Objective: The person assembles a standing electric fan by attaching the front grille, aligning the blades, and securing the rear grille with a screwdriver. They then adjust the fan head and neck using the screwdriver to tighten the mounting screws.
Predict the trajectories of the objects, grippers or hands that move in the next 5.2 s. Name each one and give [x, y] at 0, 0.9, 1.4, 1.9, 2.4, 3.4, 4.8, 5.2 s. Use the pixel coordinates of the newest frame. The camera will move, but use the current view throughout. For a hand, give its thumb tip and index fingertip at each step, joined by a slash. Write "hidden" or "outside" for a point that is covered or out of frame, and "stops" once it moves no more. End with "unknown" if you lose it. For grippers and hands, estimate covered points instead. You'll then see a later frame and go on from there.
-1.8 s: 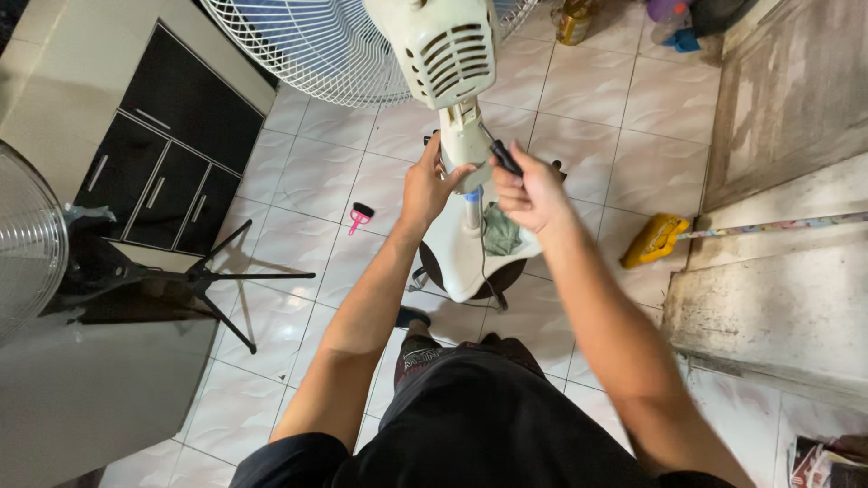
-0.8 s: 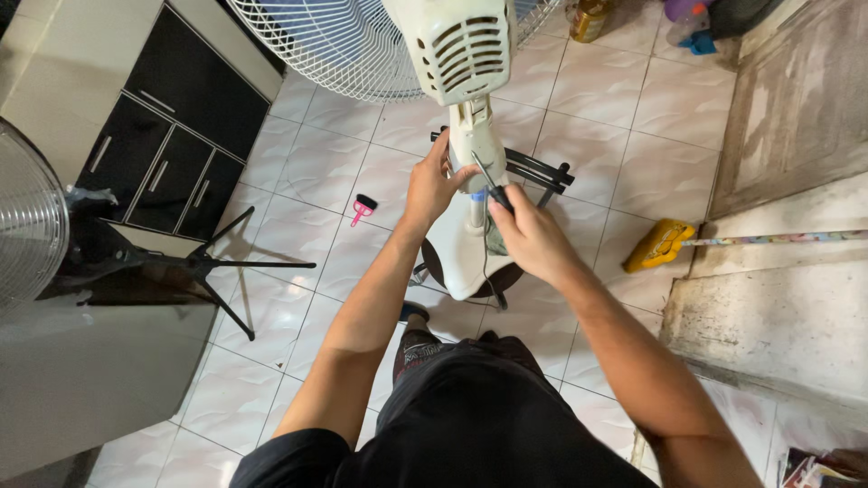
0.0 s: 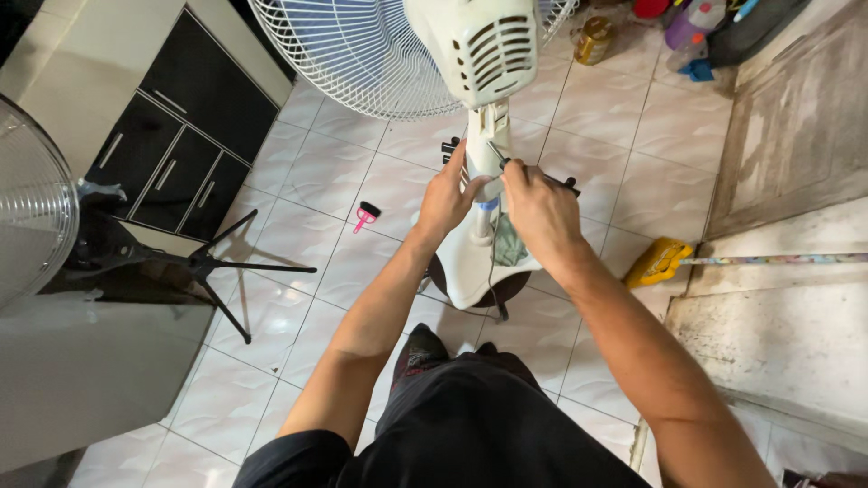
black-handled screwdriver: [505, 163] [536, 151] [523, 154] [529, 154] [525, 153] [566, 197] [526, 193] [533, 191]
left hand: [489, 180]/[469, 137] [513, 176]/[481, 141] [500, 171]/[467, 143] [509, 173]/[477, 142] [506, 173]/[472, 140] [511, 165]/[487, 120] [508, 157]/[490, 119] [512, 156]/[490, 115]
right hand: [511, 178]/[521, 167] [543, 151]/[545, 169] [524, 145]/[526, 170] [531, 160]/[530, 173] [526, 153]/[530, 174] [564, 202]/[566, 211] [531, 191]/[524, 210] [529, 190]/[528, 207]

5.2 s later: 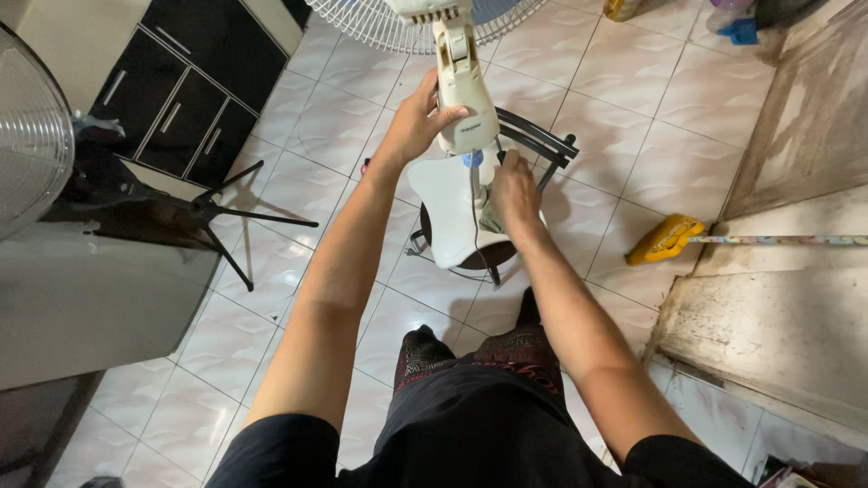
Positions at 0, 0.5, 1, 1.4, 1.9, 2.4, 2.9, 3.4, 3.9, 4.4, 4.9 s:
black-handled screwdriver: [502, 157] [506, 173] [466, 192] [467, 190] [472, 188] [470, 182] [467, 180] [540, 172] [588, 155] [591, 138] [594, 115]
white standing fan with blue blades: [457, 38] [461, 38] [465, 51] [470, 46] [473, 46] [478, 41] [471, 41] [437, 40] [427, 47] [468, 47] [453, 52]
left hand: [468, 113]/[451, 65] [470, 120]/[454, 69] [454, 146]/[448, 111] [455, 147]/[448, 111] [458, 143]/[449, 108] [460, 144]/[453, 108] [455, 145]/[447, 109] [474, 71]/[433, 60] [451, 101]/[434, 60] [437, 114]/[412, 59] [429, 126]/[391, 75]
right hand: [497, 156]/[497, 174] [509, 169]/[498, 183] [462, 194]/[467, 193] [465, 195]/[460, 196] [467, 197]/[465, 190] [464, 187]/[465, 182] [475, 170]/[467, 191] [551, 172]/[533, 188] [607, 137]/[586, 156] [637, 89]/[621, 65] [588, 114]/[587, 99]

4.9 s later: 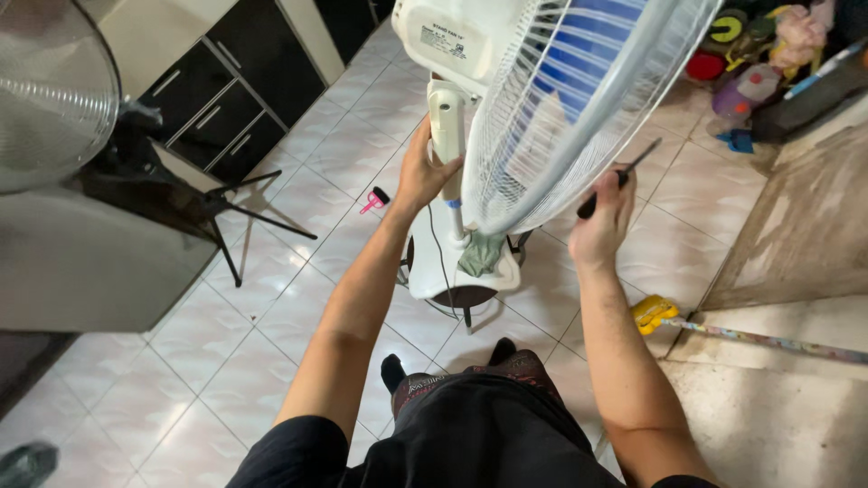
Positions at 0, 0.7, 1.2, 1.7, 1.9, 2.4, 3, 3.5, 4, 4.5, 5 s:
black-handled screwdriver: [618, 179] [651, 183] [674, 185] [642, 180] [653, 163] [707, 71] [733, 120] [706, 137] [786, 27] [755, 42] [657, 184]
white standing fan with blue blades: [502, 102] [528, 114] [528, 140] [501, 153] [490, 155] [484, 128] [492, 141] [518, 133] [509, 136] [483, 128] [475, 114]
left hand: [464, 160]/[439, 109] [466, 252]/[432, 179] [437, 207]/[405, 160] [352, 190]/[350, 158] [343, 172]/[348, 147] [330, 121]/[364, 115] [348, 155]/[319, 134] [450, 172]/[338, 139] [389, 95]/[298, 40] [360, 80]/[280, 25] [361, 38]/outside
right hand: [614, 177]/[613, 164] [684, 83]/[666, 59] [706, 160]/[678, 163] [642, 169]/[635, 163] [655, 151]/[652, 133] [685, 49]/[685, 44] [676, 101]/[718, 96] [645, 135]/[705, 112] [684, 46]/outside [653, 55]/[732, 35] [600, 170]/[638, 166]

